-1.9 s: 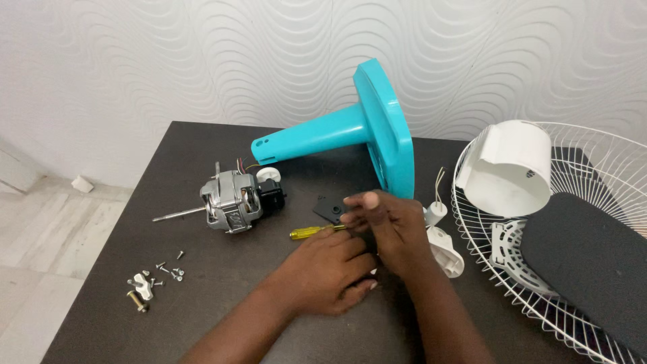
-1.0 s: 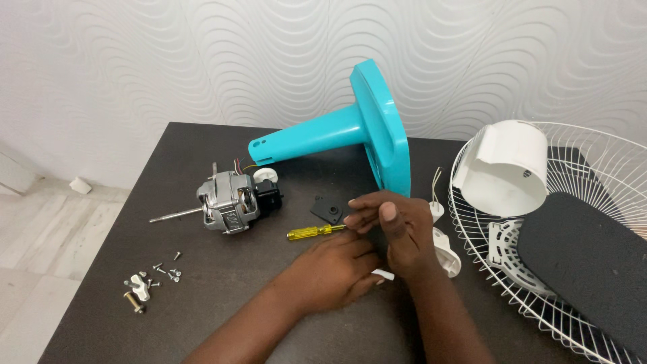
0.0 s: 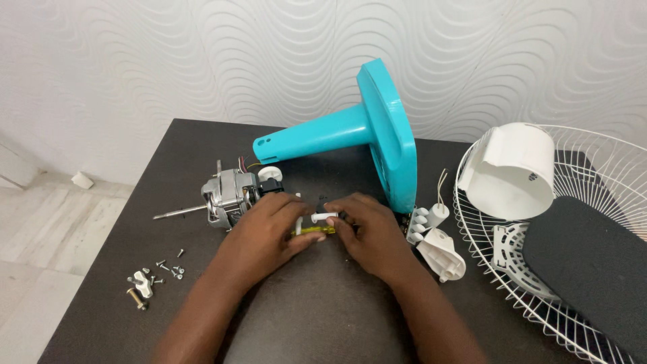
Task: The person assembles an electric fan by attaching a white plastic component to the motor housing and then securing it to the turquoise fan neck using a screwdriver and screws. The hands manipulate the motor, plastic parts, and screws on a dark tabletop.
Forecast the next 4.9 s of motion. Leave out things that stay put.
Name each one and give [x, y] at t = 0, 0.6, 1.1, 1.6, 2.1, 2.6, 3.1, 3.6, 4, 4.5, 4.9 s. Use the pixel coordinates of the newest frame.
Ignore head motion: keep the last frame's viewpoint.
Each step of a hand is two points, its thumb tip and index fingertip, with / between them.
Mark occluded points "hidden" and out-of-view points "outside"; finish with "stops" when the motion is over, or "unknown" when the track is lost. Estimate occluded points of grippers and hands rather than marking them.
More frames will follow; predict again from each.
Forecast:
white plastic gear shaft: [298, 224] [298, 208] [298, 194] [298, 194] [296, 188] [297, 208] [294, 209] [283, 201] stops
white plastic pull knob: [323, 216] [309, 226] [314, 221] [320, 217] [318, 217] [317, 218] [315, 218] hidden hidden hidden hidden
left hand: [320, 239]/[307, 209] [320, 253]/[303, 208] [302, 226]/[279, 199] [253, 194]/[242, 178] [258, 189]/[229, 166] [255, 186]/[224, 166] [251, 183]/[219, 168] [253, 183]/[219, 168] [254, 183]/[219, 168] [258, 191]/[229, 171] [261, 191]/[232, 173]
right hand: [330, 221]/[328, 207] [319, 241]/[314, 223] [310, 240]/[310, 226] [308, 225]/[308, 211] [294, 221]/[297, 208] [296, 217]/[294, 205] [294, 219]/[299, 207] [288, 210]/[291, 200] [289, 210]/[292, 206] [274, 216]/[286, 210] [279, 213]/[293, 213]

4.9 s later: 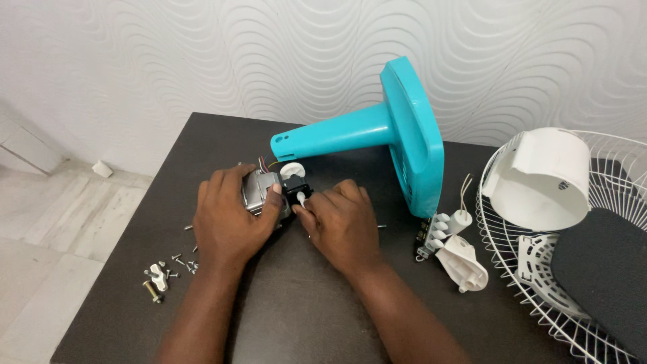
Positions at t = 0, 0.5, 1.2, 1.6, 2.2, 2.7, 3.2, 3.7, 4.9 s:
white plastic gear shaft: [300, 197] [300, 199] [300, 199] [300, 197] [301, 201] [301, 201] [299, 204] [297, 206] [276, 215]
left hand: [278, 188]/[249, 169] [277, 188]/[250, 169] [278, 189]/[249, 170] [276, 189]/[250, 168] [277, 188]/[250, 170] [277, 187]/[250, 167] [279, 189]/[252, 169] [280, 189]/[254, 166] [259, 186]/[247, 167]
right hand: [295, 211]/[310, 211] [295, 211]/[315, 219] [299, 216]/[301, 208] [305, 215]/[301, 206] [299, 219]/[303, 199] [304, 216]/[310, 197] [304, 220]/[305, 208] [305, 221]/[308, 213] [344, 209]/[340, 200]

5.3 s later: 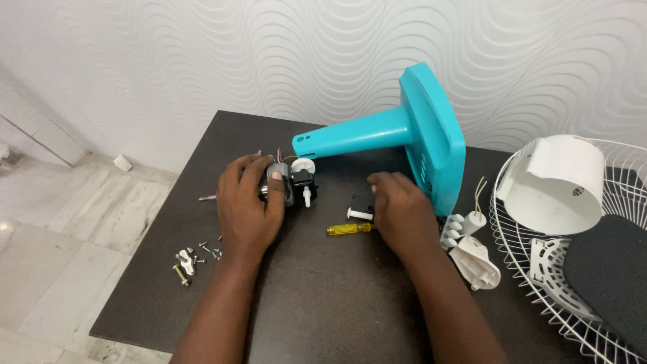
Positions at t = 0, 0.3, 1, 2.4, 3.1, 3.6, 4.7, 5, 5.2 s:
white plastic pull knob: [359, 214] [348, 215] [322, 213] [324, 220] stops
black gearbox cover plate: [363, 204] [361, 203] [337, 205] [313, 196] [316, 197] [296, 187] stops
left hand: [276, 175]/[268, 159] [279, 177]/[269, 161] [285, 179]/[263, 160] [296, 187]/[270, 159] [302, 194]/[275, 159] [289, 188]/[261, 159] [292, 195]/[277, 159] stops
right hand: [375, 187]/[372, 181] [354, 211]/[361, 190] [340, 200]/[342, 188] [323, 197]/[323, 186] [325, 200]/[329, 186] [369, 189]/[362, 178] [336, 202]/[332, 186] stops

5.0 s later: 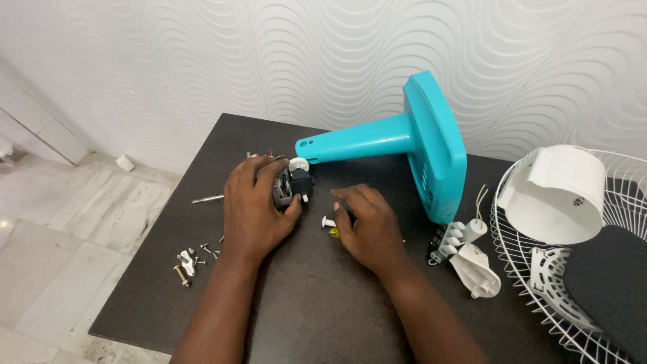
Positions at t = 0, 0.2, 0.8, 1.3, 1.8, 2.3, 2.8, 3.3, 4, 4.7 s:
left hand: [296, 200]/[281, 163] [297, 198]/[282, 162] [297, 201]/[284, 166] [304, 210]/[307, 198] [273, 239]/[270, 226] [221, 257]/[210, 244] [212, 254]/[198, 246] [215, 251]/[198, 248] [215, 250]/[206, 249] [217, 249]/[208, 242]
right hand: [338, 207]/[336, 193] [338, 208]/[335, 195] [337, 210]/[335, 197] [329, 212]/[326, 201] [322, 220]/[317, 208] [317, 224]/[314, 216] stops

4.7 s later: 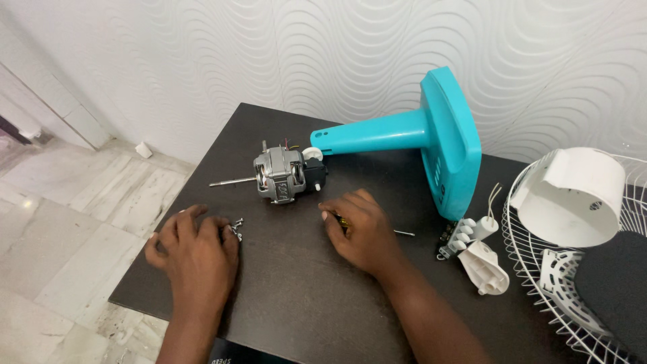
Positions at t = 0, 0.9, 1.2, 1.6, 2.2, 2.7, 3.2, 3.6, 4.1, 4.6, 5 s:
silver fan motor with black gearbox: [282, 174] [282, 174] [282, 174] [282, 174] [296, 170] [307, 179] stops
small metal screw: hidden [331, 200] [338, 193] [331, 194] [330, 195] [336, 191] [339, 188] [339, 188] [340, 187] [340, 188] [331, 180]
left hand: [229, 233]/[221, 226] [323, 200]/[324, 189] [330, 196]/[326, 187] [319, 199]/[307, 162] [307, 194]/[305, 160] [319, 205]/[319, 173] [322, 205]/[320, 170] [321, 206]/[321, 173] stops
right hand: [326, 216]/[324, 208] [335, 202]/[328, 192] [342, 195]/[337, 187] [335, 200]/[335, 192] [332, 200]/[334, 191] [337, 197]/[340, 188] [338, 193]/[345, 189] [337, 194]/[345, 186] [339, 193]/[340, 179] [339, 194]/[342, 184] [340, 193]/[345, 185]

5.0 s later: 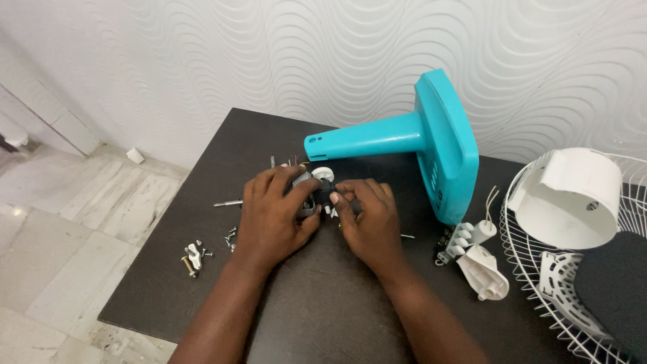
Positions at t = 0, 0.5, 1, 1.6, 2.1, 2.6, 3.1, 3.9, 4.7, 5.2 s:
silver fan motor with black gearbox: [299, 190] [281, 178] stops
white plastic pull knob: [335, 213] [335, 213] [335, 213] [335, 213] [374, 173] [383, 204] [378, 208] [369, 215] hidden hidden
yellow-handled screwdriver: hidden [350, 225] [350, 226] [354, 212] [351, 192] [366, 177] [371, 175] [347, 188] [342, 194] [340, 199]
small metal screw: [324, 183] [312, 174] stops
left hand: [315, 211]/[314, 180] [297, 194]/[290, 163] [297, 195]/[290, 164] [298, 197]/[294, 166] [299, 200]/[294, 165] [299, 199]/[295, 166] [299, 199]/[294, 165] [297, 196]/[294, 165] [298, 197]/[297, 166] [298, 198]/[293, 161]
right hand: [333, 197]/[339, 188] [339, 228]/[345, 215] [337, 234]/[341, 207] [345, 211]/[340, 182] [356, 190]/[372, 186] [369, 190]/[380, 189] [386, 187]/[386, 173] [350, 195]/[356, 183] [335, 200]/[347, 192] [325, 205]/[348, 202]

